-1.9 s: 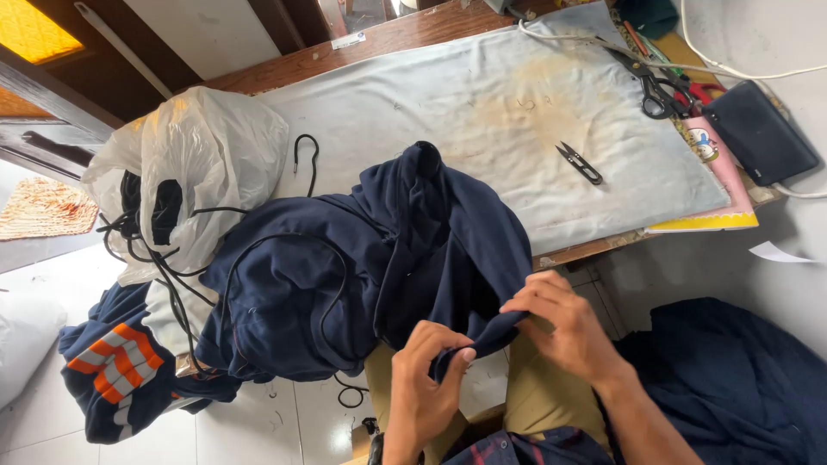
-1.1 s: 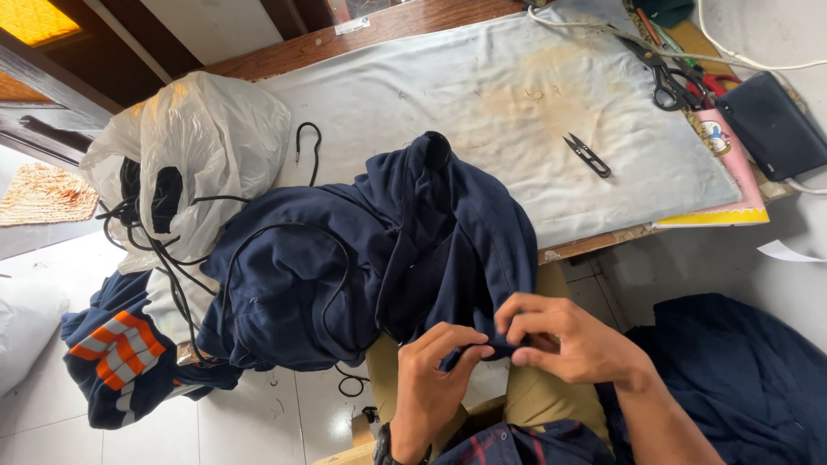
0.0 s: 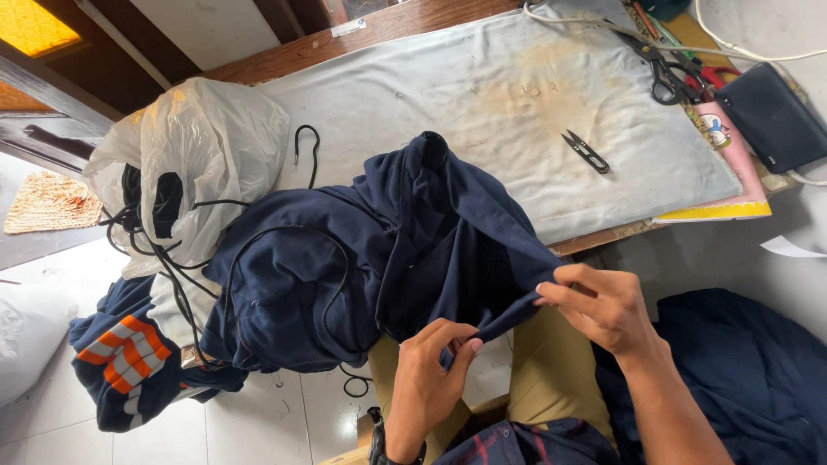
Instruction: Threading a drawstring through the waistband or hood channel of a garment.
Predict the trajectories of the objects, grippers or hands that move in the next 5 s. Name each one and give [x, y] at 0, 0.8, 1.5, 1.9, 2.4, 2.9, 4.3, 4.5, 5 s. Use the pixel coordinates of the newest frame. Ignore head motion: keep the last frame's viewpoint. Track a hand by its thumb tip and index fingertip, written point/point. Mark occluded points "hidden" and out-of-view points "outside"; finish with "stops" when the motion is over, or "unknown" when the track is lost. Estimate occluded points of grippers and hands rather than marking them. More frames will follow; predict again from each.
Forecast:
left hand: [476, 340]/[478, 338] [502, 332]/[505, 334] [504, 329]/[504, 327] [500, 320]/[500, 317] [499, 326]/[502, 330] [480, 321]/[507, 306] [488, 330]/[497, 326] [487, 334]/[494, 332] [490, 328]/[499, 319]
right hand: [540, 289]/[544, 292] [501, 314]/[500, 329] [514, 307]/[519, 322] [504, 309]/[508, 322] [507, 305]/[508, 320] [505, 316]/[505, 333] [505, 332]/[506, 339] [520, 317]/[514, 328] [499, 327]/[513, 341]

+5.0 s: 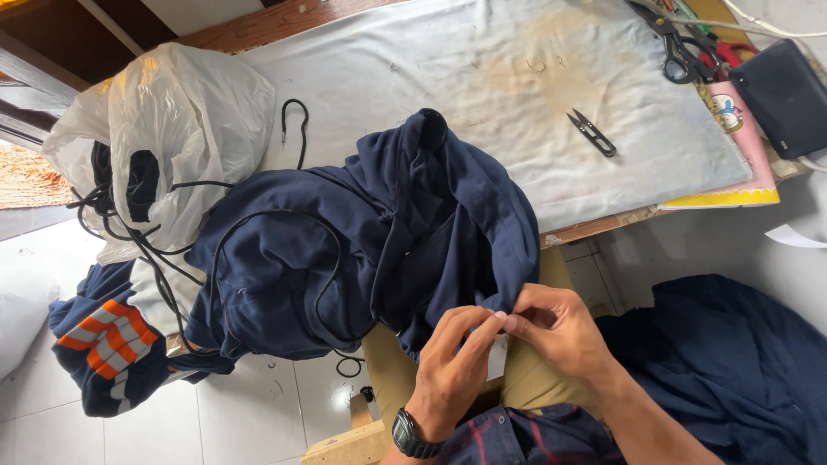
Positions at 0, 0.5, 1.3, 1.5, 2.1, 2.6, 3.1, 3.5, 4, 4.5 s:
left hand: [491, 322]/[502, 314] [483, 327]/[498, 324] [483, 326]/[491, 327] [477, 330]/[494, 329] [499, 342]/[506, 340] [484, 326]/[495, 325] [463, 346]/[437, 359] [356, 347]/[378, 323] [499, 336]/[490, 305] [545, 348]/[538, 351]
right hand: [499, 319]/[513, 332] [507, 307]/[495, 291] [503, 318]/[505, 323] [505, 319]/[492, 304] [513, 323]/[502, 326] [529, 289]/[530, 296] [629, 227]/[621, 227] [718, 199]/[706, 200] [555, 328]/[556, 337] [517, 344]/[524, 326]

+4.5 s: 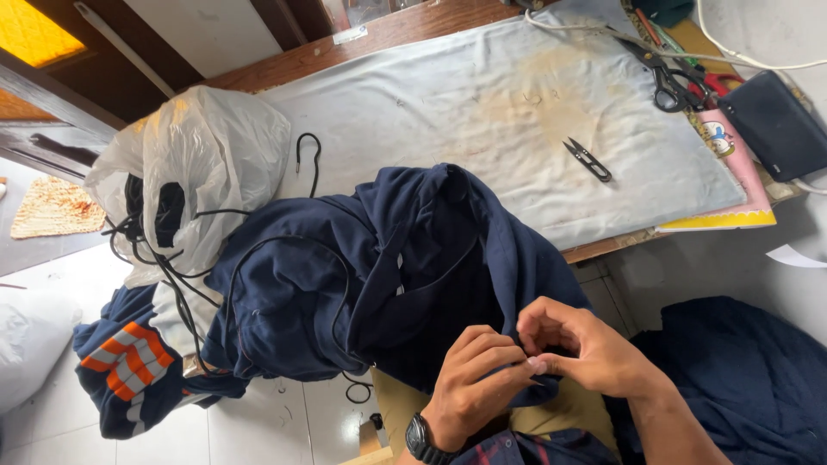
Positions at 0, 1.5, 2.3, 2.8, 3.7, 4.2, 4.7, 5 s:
left hand: [544, 365]/[538, 367] [534, 376]/[529, 353] [504, 355]/[512, 349] [505, 351]/[517, 358] [510, 350]/[522, 350] stops
right hand: [519, 363]/[526, 345] [535, 382]/[520, 370] [512, 365]/[525, 356] [518, 352]/[524, 356] [523, 354]/[521, 350] [520, 352]/[516, 350] [517, 352]/[523, 340] [518, 349]/[514, 344]

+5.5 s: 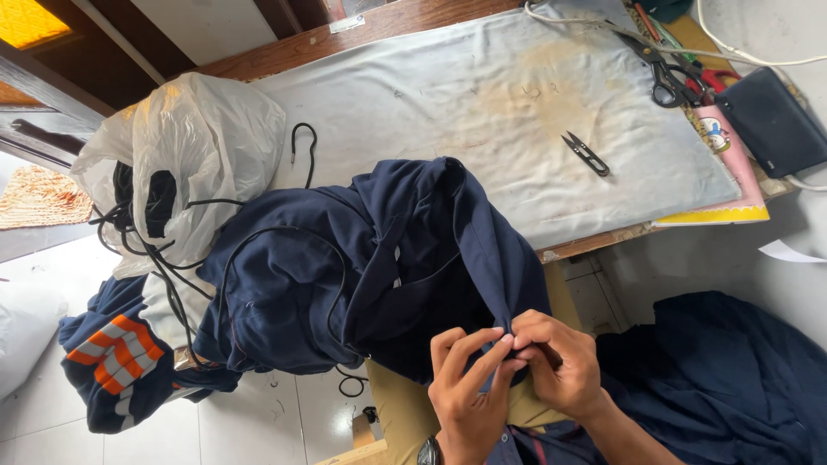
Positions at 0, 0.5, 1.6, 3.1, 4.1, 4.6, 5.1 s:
left hand: [515, 350]/[511, 337] [512, 352]/[514, 344] [531, 360]/[519, 326] [481, 234]/[482, 206] [489, 249]/[491, 234] [480, 222]/[490, 223] [483, 202]/[483, 180]
right hand: [522, 345]/[515, 348] [517, 343]/[510, 314] [533, 337]/[526, 329] [486, 224]/[484, 207] [501, 227]/[498, 220] [499, 233]/[494, 218] [502, 222]/[497, 209]

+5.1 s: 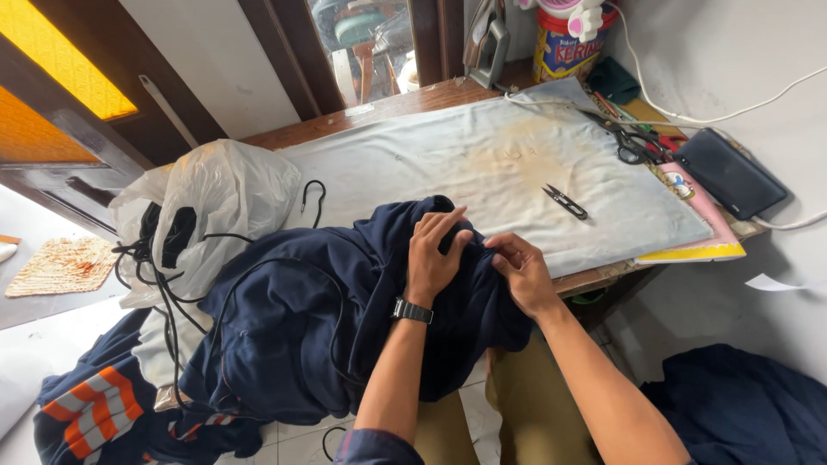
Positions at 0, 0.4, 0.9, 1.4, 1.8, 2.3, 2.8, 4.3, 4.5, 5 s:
navy blue hoodie: [377, 310] [374, 311] [392, 294] [372, 290] [376, 286] [381, 284] [381, 284] [381, 298] stops
left hand: [470, 228]/[468, 207] [474, 262]/[469, 253] [410, 177]/[407, 161] [447, 202]/[444, 208] [472, 215]/[471, 212] [471, 218]/[477, 215] [476, 222]/[478, 226] [470, 237]/[468, 232] [473, 237]/[464, 234] [464, 230]/[446, 233]
right hand: [491, 256]/[485, 243] [510, 241]/[508, 235] [494, 223]/[487, 219] [492, 232]/[485, 224] [485, 235]/[484, 222] [484, 236]/[483, 229] [484, 237]/[487, 220] [482, 238]/[480, 231] [477, 237]/[477, 233] [465, 227]/[459, 219]

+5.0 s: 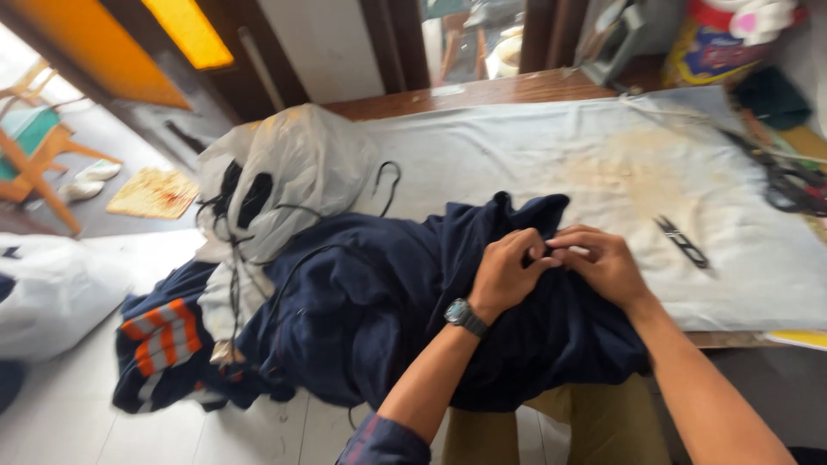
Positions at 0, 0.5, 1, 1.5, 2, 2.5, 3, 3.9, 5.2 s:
left hand: [556, 259]/[535, 258] [560, 268]/[528, 265] [561, 265]/[540, 261] [560, 264]/[544, 253] [560, 266]/[550, 256] [556, 261]/[548, 253] [554, 260]/[545, 267] [549, 260]/[545, 252] [555, 287]/[537, 277]
right hand: [554, 251]/[549, 241] [555, 253]/[560, 267] [561, 251]/[562, 263] [556, 251]/[557, 256] [566, 244]/[562, 253] [560, 258]/[562, 259] [567, 252]/[557, 234] [556, 259]/[556, 252] [557, 263]/[555, 265]

